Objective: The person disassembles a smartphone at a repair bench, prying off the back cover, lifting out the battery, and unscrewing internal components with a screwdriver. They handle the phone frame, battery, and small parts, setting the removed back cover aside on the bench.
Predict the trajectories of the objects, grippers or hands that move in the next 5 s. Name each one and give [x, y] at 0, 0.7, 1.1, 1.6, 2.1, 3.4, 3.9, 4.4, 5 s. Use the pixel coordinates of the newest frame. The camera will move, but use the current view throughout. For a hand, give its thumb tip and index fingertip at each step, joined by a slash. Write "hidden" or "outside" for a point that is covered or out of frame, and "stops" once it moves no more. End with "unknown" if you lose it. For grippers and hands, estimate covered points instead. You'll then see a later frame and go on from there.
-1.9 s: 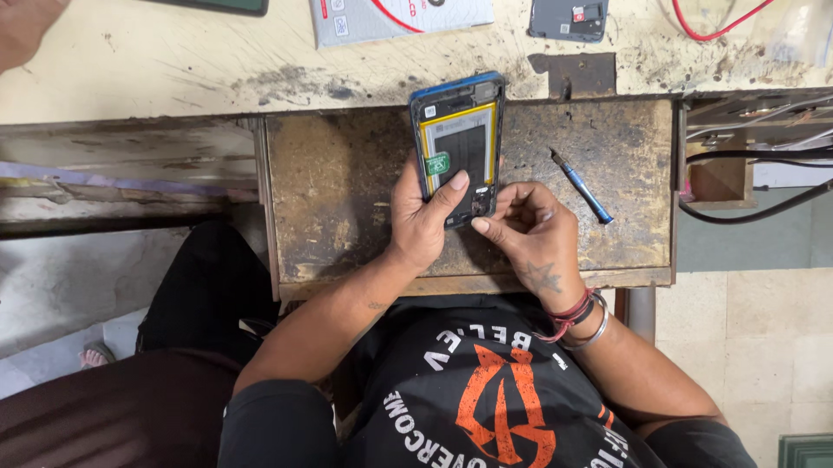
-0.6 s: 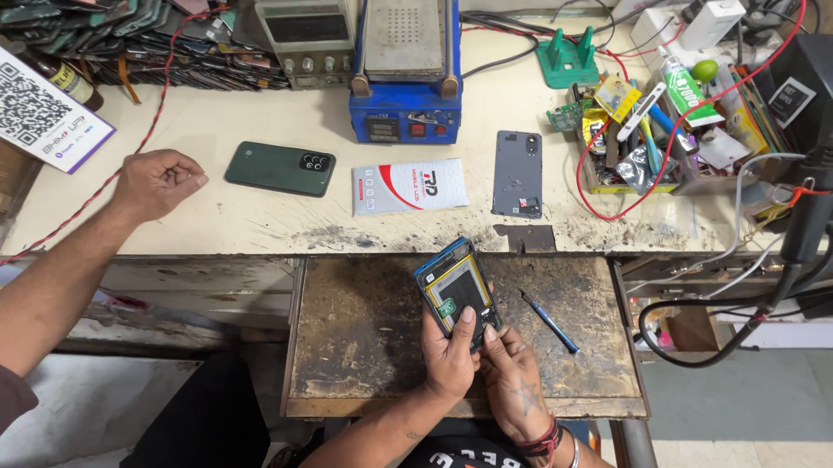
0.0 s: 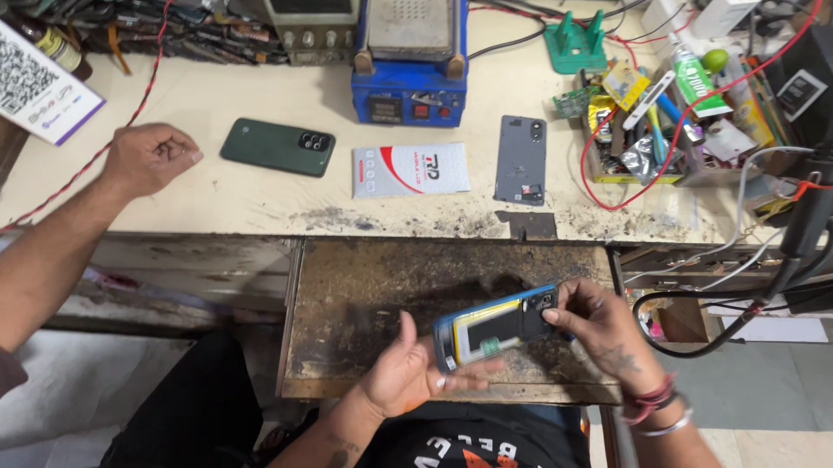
smartphone body with cracked screen and battery: [497, 326] [503, 366] [491, 370] [492, 373] [479, 380] [471, 380] [455, 325] [459, 318] [463, 325]
blue-edged phone midframe: [497, 326] [503, 366] [491, 370] [492, 373] [479, 380] [471, 380] [455, 325] [459, 318] [463, 325]
blue-handled pry tool: [527, 293] [527, 293] [527, 293] [527, 293] [527, 293] [527, 293] [525, 289] [498, 270] [497, 263]
left hand: [402, 313]/[480, 327] [480, 348]/[510, 368] [465, 351]/[503, 366] [459, 362]/[498, 367] [444, 372]/[489, 374] [435, 368]/[485, 375] [427, 312]/[473, 312] [443, 307]/[468, 290] [453, 314]/[472, 294]
right hand: [541, 312]/[553, 307] [528, 345]/[553, 325] [518, 338]/[537, 332] [522, 345]/[532, 336] [504, 354]/[522, 337] [485, 373]/[502, 371] [542, 311]/[557, 307] [513, 301]/[504, 282] [517, 300]/[505, 281]

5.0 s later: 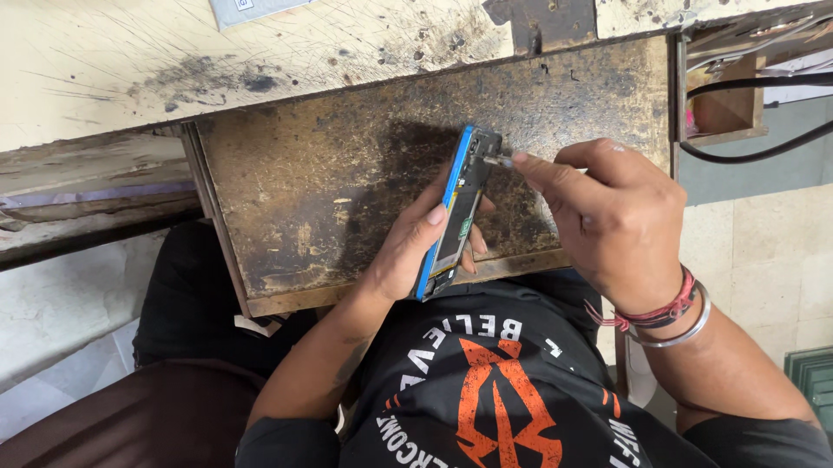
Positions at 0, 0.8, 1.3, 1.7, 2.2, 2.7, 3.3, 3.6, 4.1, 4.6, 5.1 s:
smartphone body with cracked screen and battery: [457, 213] [453, 216] [450, 214] [450, 211] [457, 211] [464, 205] [474, 222] [471, 231] [459, 231] [453, 219] [460, 214]
blue-edged phone midframe: [457, 213] [453, 216] [450, 214] [450, 211] [457, 211] [464, 205] [474, 222] [471, 231] [462, 233] [453, 219] [460, 214]
blue-handled pry tool: [509, 161] [525, 171] [510, 166] [516, 165] [527, 160] [565, 143] hidden hidden hidden hidden hidden
left hand: [440, 208]/[465, 158] [441, 212]/[464, 160] [426, 202]/[465, 161] [424, 202]/[468, 162] [434, 200]/[474, 159] [426, 192]/[478, 161] [447, 205]/[493, 174] [458, 217]/[498, 178] [447, 215]/[493, 175] [423, 201]/[479, 167] [422, 199]/[479, 169]
right hand: [539, 177]/[519, 153] [530, 176]/[535, 163] [532, 173]/[520, 152] [528, 187]/[523, 158] [548, 178]/[533, 151] [590, 161]/[587, 151] [524, 187]/[523, 137] [523, 195]/[507, 155] [509, 192]/[519, 147] [502, 195]/[527, 156] [508, 174]/[524, 156]

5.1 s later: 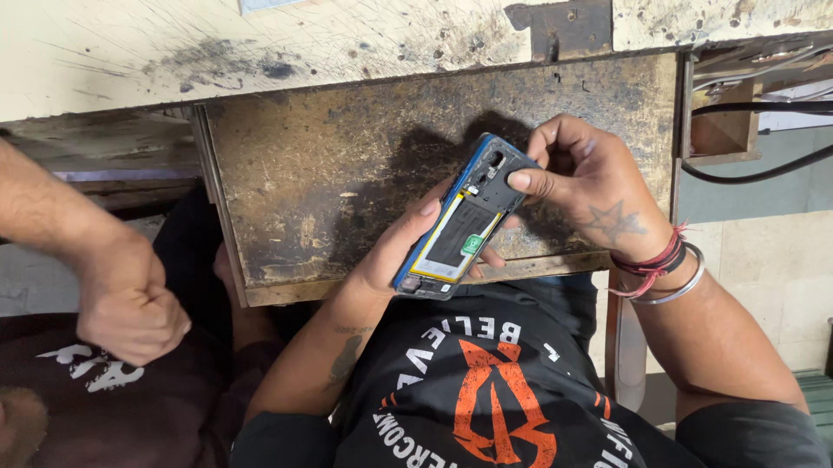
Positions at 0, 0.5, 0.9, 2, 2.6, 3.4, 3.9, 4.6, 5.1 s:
smartphone body with cracked screen and battery: [465, 217] [470, 202] [460, 198] [455, 198] [442, 193] [416, 178] [441, 193] [416, 187] [413, 188]
blue-edged phone midframe: [465, 217] [470, 202] [460, 198] [454, 198] [449, 204] [453, 249] [458, 236] [557, 140] outside
left hand: [429, 199]/[486, 174] [423, 188]/[481, 188] [414, 183]/[474, 184] [399, 188]/[464, 185] [395, 187]/[466, 171] [369, 172]/[445, 155] [392, 182]/[467, 172] [370, 174]/[437, 150] [366, 175]/[433, 149]
right hand: [515, 181]/[532, 163] [500, 188]/[533, 149] [475, 206]/[496, 191] [465, 229]/[487, 218] [457, 232]/[472, 224] [474, 267]/[489, 251] [459, 229]/[474, 227] [543, 183]/[568, 151] outside

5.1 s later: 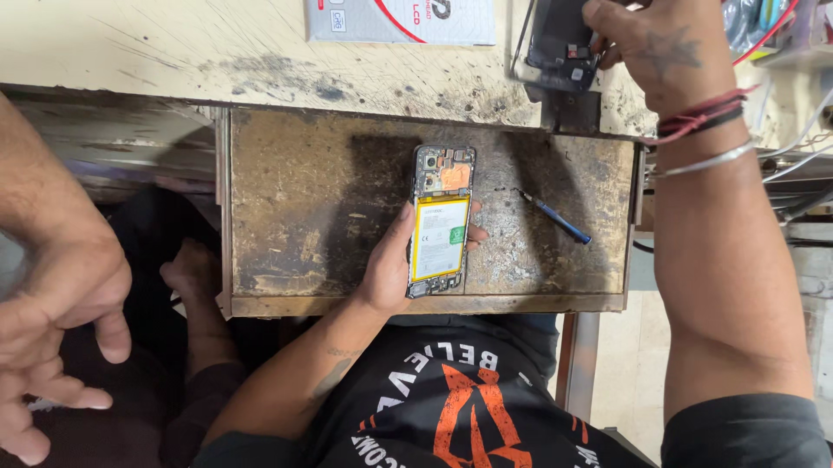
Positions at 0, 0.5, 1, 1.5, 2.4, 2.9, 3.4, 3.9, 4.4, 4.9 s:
smartphone body with cracked screen and battery: [441, 221] [437, 221] [454, 234] [460, 236] [431, 222] [431, 222] [427, 221] [422, 230] [423, 221] [442, 233]
blue-edged phone midframe: [560, 32] [565, 86] stops
left hand: [403, 203]/[461, 190] [397, 202]/[462, 190] [413, 215]/[472, 210] [425, 224]/[465, 210] [389, 214]/[453, 194] [395, 226]/[446, 193] [395, 229]/[434, 189] [393, 237]/[432, 193] [381, 215]/[447, 190] [402, 229]/[457, 203]
right hand: [590, 7]/[596, 5] [622, 36]/[637, 17] [484, 227]/[486, 213] [490, 221]/[490, 208] [485, 278]/[491, 268] [471, 277]/[476, 268] [466, 273]/[472, 268] [466, 278]/[476, 278] [476, 277]/[475, 274] [473, 287]/[459, 273]

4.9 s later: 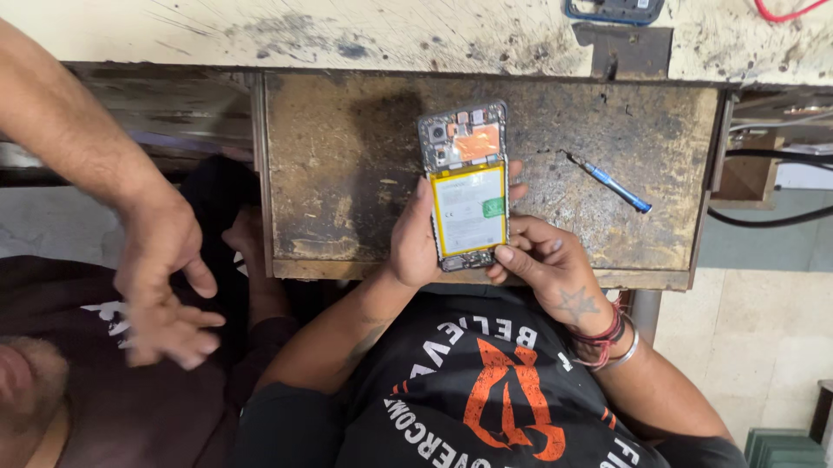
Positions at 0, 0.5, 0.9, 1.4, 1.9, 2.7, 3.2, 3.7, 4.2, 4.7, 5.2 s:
smartphone body with cracked screen and battery: [467, 187] [459, 210] [488, 267] [503, 280] [507, 269] [513, 272] [517, 269] [522, 272] [527, 276] [525, 278] [526, 294]
left hand: [417, 181]/[484, 153] [480, 210]/[446, 129] [479, 243]/[515, 207] [491, 263]/[532, 249] [493, 270]/[533, 256] [505, 278]/[530, 249] [508, 279]/[527, 241] [513, 285]/[529, 242] [519, 291]/[532, 247] [511, 290]/[530, 252] [519, 296]/[538, 266]
right hand: [502, 248]/[488, 233] [473, 298]/[490, 251] [520, 253]/[526, 221] [531, 255]/[529, 232] [534, 257]/[528, 240] [543, 260]/[536, 247] [544, 256]/[538, 247] [547, 256]/[544, 248] [556, 260]/[550, 256] [555, 260]/[548, 256] [561, 279]/[553, 267]

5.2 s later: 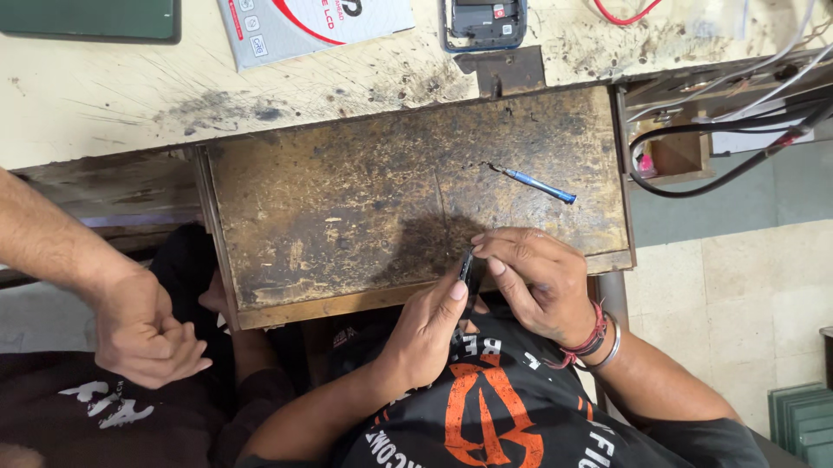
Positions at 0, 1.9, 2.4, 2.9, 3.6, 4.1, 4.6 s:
smartphone body with cracked screen and battery: [467, 279] [391, 130] [387, 114] [380, 133] [392, 158] [387, 165] [376, 161]
white utility knife: hidden hidden hidden hidden [507, 153] [504, 158] [486, 142]
left hand: [459, 282]/[479, 253] [342, 87]/[429, 84] [339, 71]/[422, 72] [330, 92]/[412, 86] [338, 116]/[426, 113] [338, 121]/[421, 120] [330, 116]/[410, 114]

